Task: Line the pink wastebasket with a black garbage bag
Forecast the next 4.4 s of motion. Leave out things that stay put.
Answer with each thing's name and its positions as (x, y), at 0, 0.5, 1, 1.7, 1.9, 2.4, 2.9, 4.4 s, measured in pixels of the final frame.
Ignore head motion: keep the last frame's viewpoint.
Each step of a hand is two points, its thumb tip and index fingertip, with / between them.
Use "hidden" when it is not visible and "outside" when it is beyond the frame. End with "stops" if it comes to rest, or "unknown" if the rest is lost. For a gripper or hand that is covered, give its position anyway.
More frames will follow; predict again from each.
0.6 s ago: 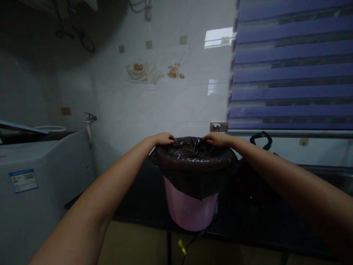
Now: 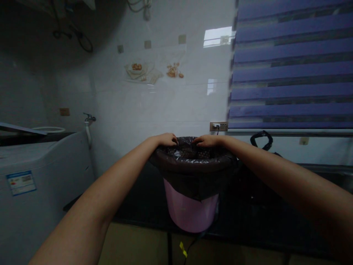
left hand: (175, 145)/(178, 147) (176, 133)/(179, 136) (156, 139)/(165, 148) (153, 147)/(165, 149) (153, 149)/(163, 145) (155, 142)/(162, 150) (163, 151)/(166, 158) (162, 151)/(167, 158)
right hand: (198, 145)/(191, 145) (200, 141)/(195, 143) (219, 146)/(216, 154) (228, 149)/(220, 157) (230, 150)/(220, 153) (230, 146)/(226, 150) (226, 151)/(223, 157) (190, 165)/(189, 161)

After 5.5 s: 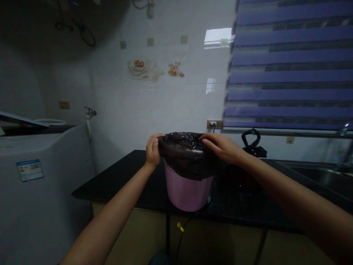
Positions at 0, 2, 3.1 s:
pink wastebasket: (189, 179) (190, 178) (196, 166)
black garbage bag: (190, 152) (192, 152) (196, 158)
left hand: (156, 138)/(164, 137) (162, 138)/(160, 143) (156, 149)/(156, 152)

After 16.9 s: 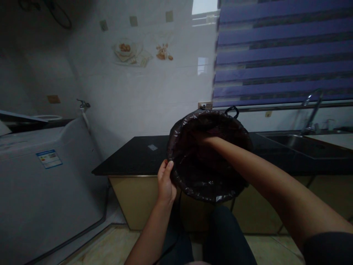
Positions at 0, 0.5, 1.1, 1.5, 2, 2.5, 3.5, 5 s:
right hand: (191, 137)/(190, 138) (197, 139)/(199, 139) (201, 131)/(199, 127) (201, 138)/(197, 132) (203, 137)/(198, 129) (195, 139)/(193, 135) (188, 142)/(186, 142) unknown

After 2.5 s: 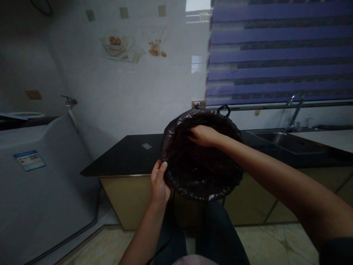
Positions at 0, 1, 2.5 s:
right hand: (189, 137)/(186, 134) (182, 140)/(179, 140) unknown

